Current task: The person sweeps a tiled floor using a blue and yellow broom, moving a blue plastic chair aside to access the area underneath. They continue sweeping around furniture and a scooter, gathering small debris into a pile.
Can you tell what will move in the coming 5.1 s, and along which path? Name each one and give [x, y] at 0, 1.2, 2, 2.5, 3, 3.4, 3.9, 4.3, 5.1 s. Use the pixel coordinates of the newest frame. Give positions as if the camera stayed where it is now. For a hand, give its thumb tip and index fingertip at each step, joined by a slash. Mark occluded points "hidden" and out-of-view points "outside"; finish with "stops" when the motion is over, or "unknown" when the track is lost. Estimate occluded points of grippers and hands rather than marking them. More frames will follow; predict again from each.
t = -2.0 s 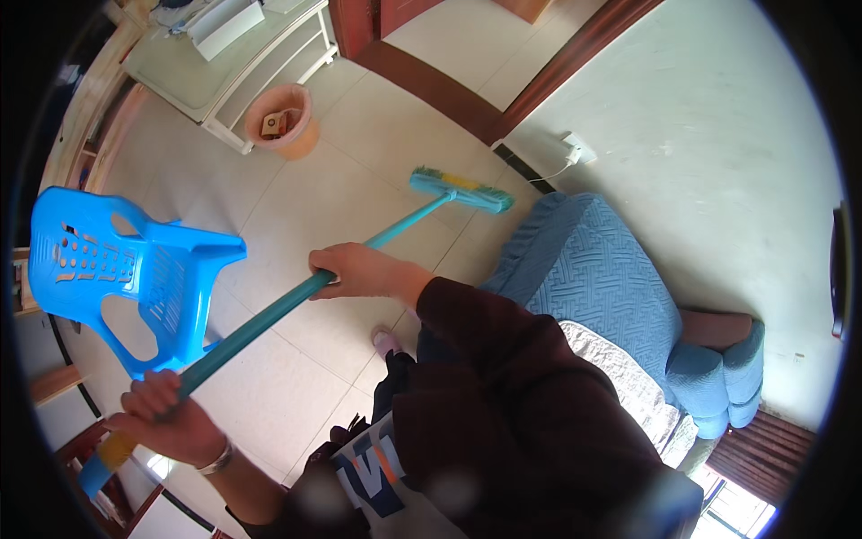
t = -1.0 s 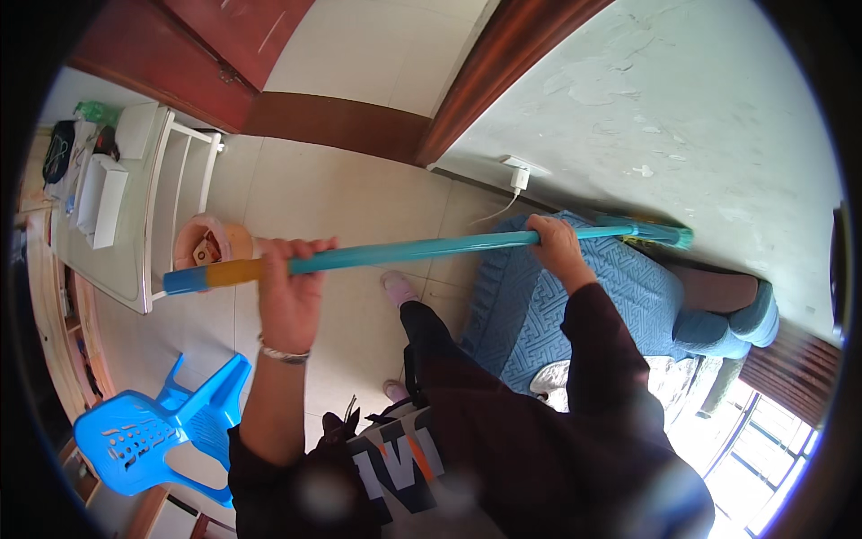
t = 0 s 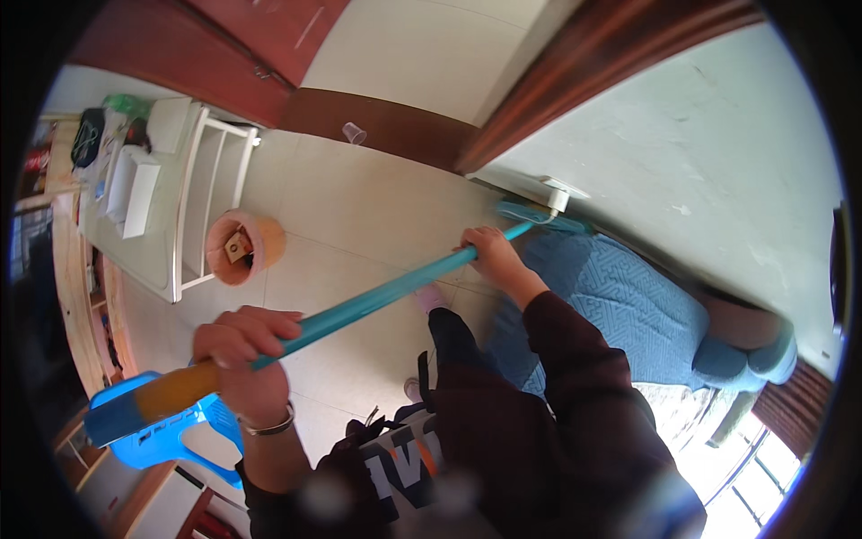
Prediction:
blue and yellow broom: [424, 275] [381, 459] [305, 258] [273, 272] [257, 351] [289, 375] [344, 382] [326, 493] [327, 515]
left hand: [225, 351]/[248, 352] outside [264, 328]/[270, 323] [246, 383]/[235, 379] [227, 454]/[238, 460] [269, 471]/[276, 466] [315, 470]/[318, 469] outside outside
right hand: [460, 255]/[469, 250] [344, 486]/[335, 481] [326, 233]/[330, 226] [300, 222]/[306, 207] [292, 314]/[293, 299] [316, 326]/[315, 318] [376, 317]/[367, 311] [335, 443]/[333, 441] [339, 473]/[339, 468]

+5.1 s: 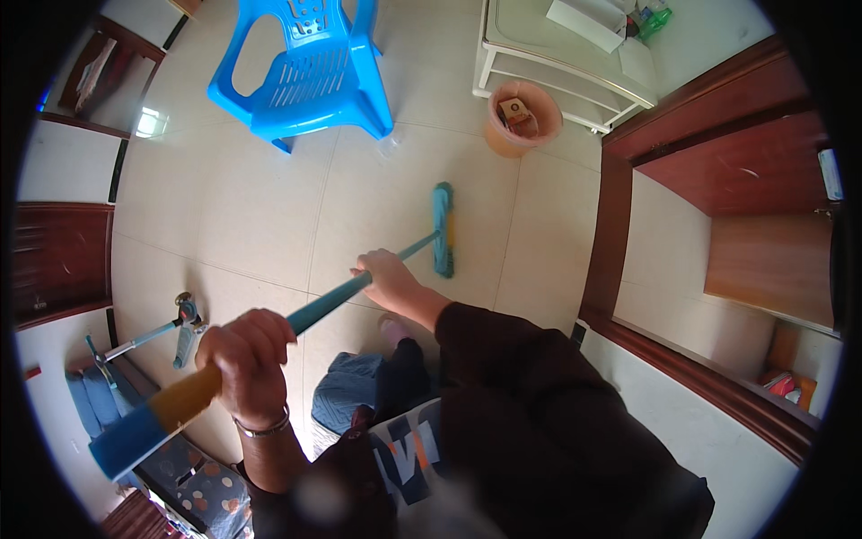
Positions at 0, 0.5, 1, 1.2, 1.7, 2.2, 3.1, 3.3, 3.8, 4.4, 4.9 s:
blue and yellow broom: [343, 294] [354, 326] [292, 329] [330, 334] [367, 314] [367, 294] [295, 279] [352, 268] [251, 223] [384, 84] [514, 163]
orange waste bin with pink liner: [521, 119] [521, 119] [521, 119] [521, 119] [521, 119] [521, 119] [521, 119] [521, 119] [521, 119] [567, 135] [644, 198]
left hand: [226, 359]/[251, 369] [273, 320]/[279, 330] [160, 324]/[185, 328] [257, 318]/[257, 329] [272, 307]/[281, 316] [226, 343]/[233, 342] [166, 343]/[182, 352] [271, 291]/[270, 300] [126, 275]/[138, 280] [250, 25]/[246, 60] [465, 116]/[466, 117]
right hand: [353, 275]/[363, 274] [386, 324]/[394, 324] [324, 321]/[328, 322] [356, 328]/[362, 330] [401, 312]/[404, 312] [374, 278]/[380, 279] [326, 265]/[335, 263] [392, 252]/[396, 251] [288, 209]/[303, 211] [398, 107]/[413, 119] [529, 187]/[534, 188]

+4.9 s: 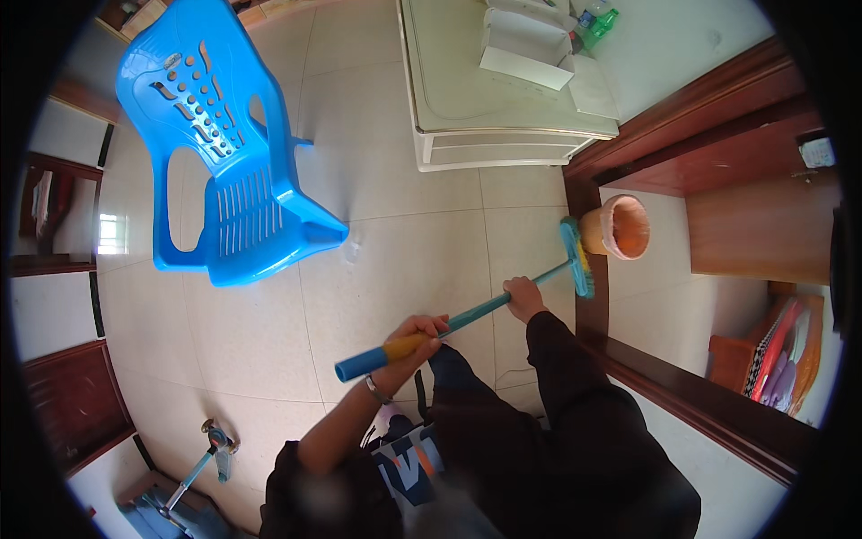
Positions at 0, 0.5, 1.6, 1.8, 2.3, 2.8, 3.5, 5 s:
blue and yellow broom: [485, 309] [355, 303] [496, 324] [409, 297] [480, 274] [382, 304] [326, 348] [242, 474]
left hand: [429, 334]/[431, 333] [251, 410]/[263, 398] [464, 355]/[464, 346] [335, 317]/[346, 327] [450, 328]/[443, 315] [334, 376]/[332, 374] [323, 421]/[313, 428] [207, 512]/[218, 519]
right hand: [502, 293]/[507, 293] [370, 288]/[379, 286] [515, 309]/[520, 307] [424, 283]/[435, 285] [492, 254]/[496, 253] [409, 273]/[408, 272] [341, 305]/[343, 301] [262, 445]/[261, 444]

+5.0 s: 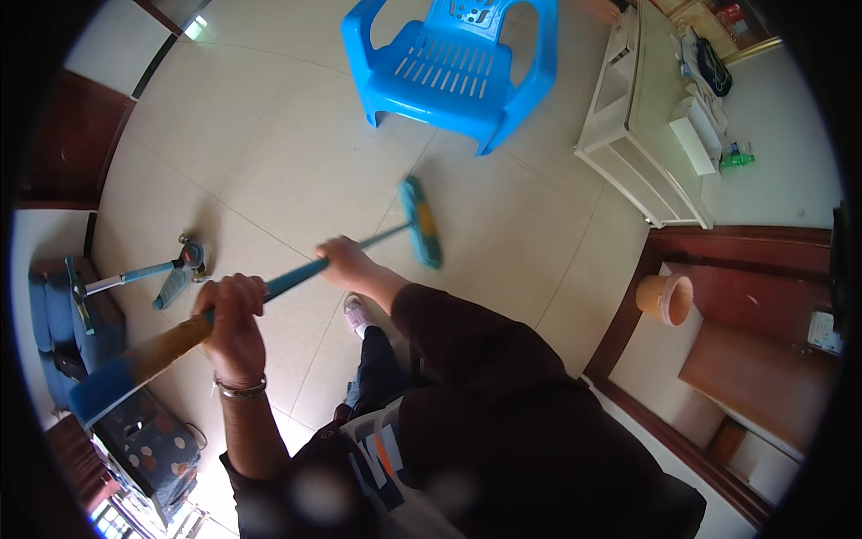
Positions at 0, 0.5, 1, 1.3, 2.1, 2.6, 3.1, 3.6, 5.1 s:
blue and yellow broom: [303, 274] [307, 296] [174, 264] [197, 275] [286, 197] [323, 199] [381, 188] [469, 272] [579, 358]
left hand: [228, 284]/[234, 313] [238, 294]/[230, 307] [96, 293]/[107, 298] [137, 255]/[136, 278] [227, 177]/[240, 184] [246, 138]/[246, 163] [322, 90]/[312, 119] [404, 248]/[384, 252] [594, 348]/[599, 348]
right hand: [323, 265]/[325, 263] [337, 299]/[346, 294] [206, 249]/[217, 254] [228, 273]/[233, 274] [319, 212]/[319, 208] [339, 229]/[345, 225] [380, 207]/[384, 210] [464, 270]/[468, 272] [563, 366]/[564, 365]

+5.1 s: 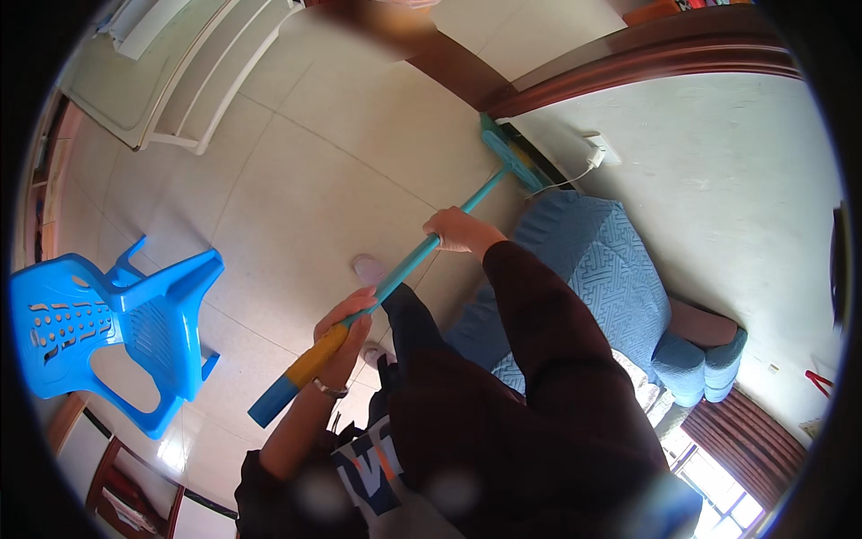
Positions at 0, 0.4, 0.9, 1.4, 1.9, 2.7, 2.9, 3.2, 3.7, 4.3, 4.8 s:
blue and yellow broom: [411, 264] [301, 309] [365, 249] [440, 191] [396, 170] [224, 332] [247, 279] [252, 310] [234, 425] [283, 525] [303, 527]
left hand: [366, 319]/[370, 304] [248, 430]/[251, 416] [145, 349]/[177, 368] [341, 185]/[333, 199] [163, 183]/[184, 212] [132, 503]/[159, 511] [195, 425]/[208, 412] [230, 400]/[226, 400] [245, 504]/[250, 508] outside outside
right hand: [438, 243]/[437, 239] [320, 275]/[319, 273] [390, 237]/[391, 229] [488, 191]/[491, 188] [399, 180]/[413, 177] [256, 308]/[261, 300] [275, 238]/[288, 219] [276, 262]/[275, 256] [237, 366]/[237, 361] [288, 478]/[285, 470] [305, 491]/[303, 491]

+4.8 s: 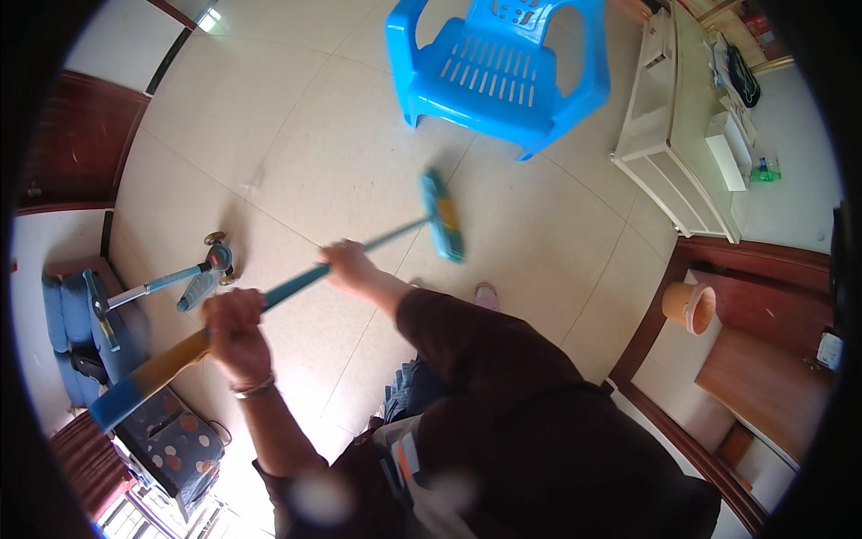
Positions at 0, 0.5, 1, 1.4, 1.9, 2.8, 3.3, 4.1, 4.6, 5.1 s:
blue and yellow broom: [303, 280] [273, 313] [318, 154] [394, 28] [353, 53] [376, 35] [472, 60] [576, 250] [595, 249] [662, 99]
blue plastic chair: [498, 47] [498, 47] [498, 47] [498, 47] [505, 32] [536, 77] [584, 188] [564, 377] [573, 392] [569, 389]
left hand: [213, 306]/[231, 327] [188, 333]/[197, 352] [357, 132]/[350, 133] [416, 24]/[411, 14] [383, 28]/[363, 27] [409, 30]/[411, 23] [462, 70]/[486, 64] [564, 252]/[594, 268] [587, 253]/[603, 261] [667, 131]/[682, 150]
right hand: [328, 267]/[326, 265] [304, 302]/[308, 297] [340, 188]/[339, 170] [531, 115]/[535, 115] [588, 98]/[609, 101] [621, 203]/[601, 221] [555, 360]/[527, 359] [445, 460]/[426, 442] [442, 429]/[429, 446] [483, 309]/[502, 323]

